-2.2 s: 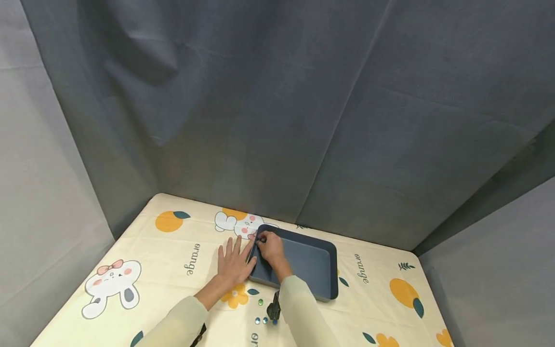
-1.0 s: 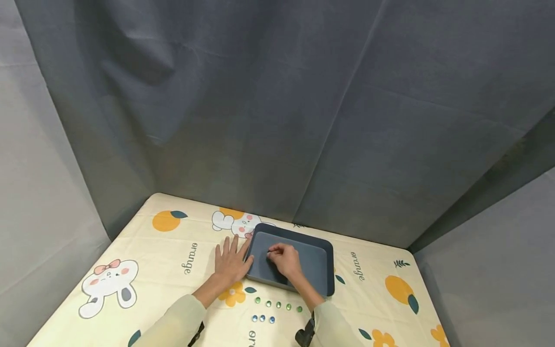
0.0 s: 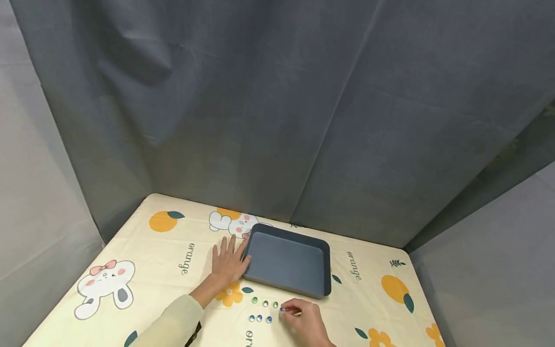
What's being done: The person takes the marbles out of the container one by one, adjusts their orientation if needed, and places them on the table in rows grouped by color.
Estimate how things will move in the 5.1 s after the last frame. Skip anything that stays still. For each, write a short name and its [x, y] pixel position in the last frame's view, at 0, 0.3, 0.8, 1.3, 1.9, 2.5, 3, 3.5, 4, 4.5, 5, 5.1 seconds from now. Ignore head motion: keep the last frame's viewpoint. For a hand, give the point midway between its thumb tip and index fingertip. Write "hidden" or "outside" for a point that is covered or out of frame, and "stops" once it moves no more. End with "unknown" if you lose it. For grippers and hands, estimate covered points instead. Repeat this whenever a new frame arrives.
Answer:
blue glass marble: [283, 309] [278, 320] stops
right hand: [289, 308] [285, 318] [286, 320] [290, 289] [260, 270] [261, 272] [312, 284] [321, 281] [310, 252] [309, 253] [320, 250] [323, 251]

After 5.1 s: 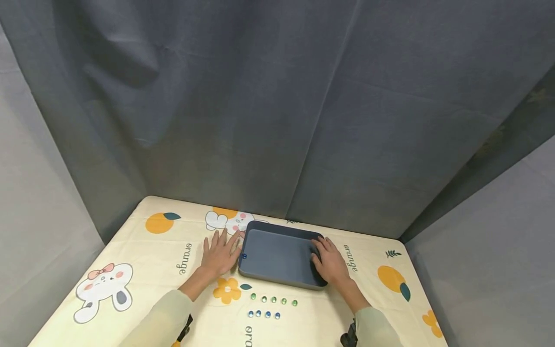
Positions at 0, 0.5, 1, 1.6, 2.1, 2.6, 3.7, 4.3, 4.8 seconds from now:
blue glass marble: [244, 256] [244, 256] [244, 256] hidden hidden [249, 253] [282, 263] [293, 305] hidden

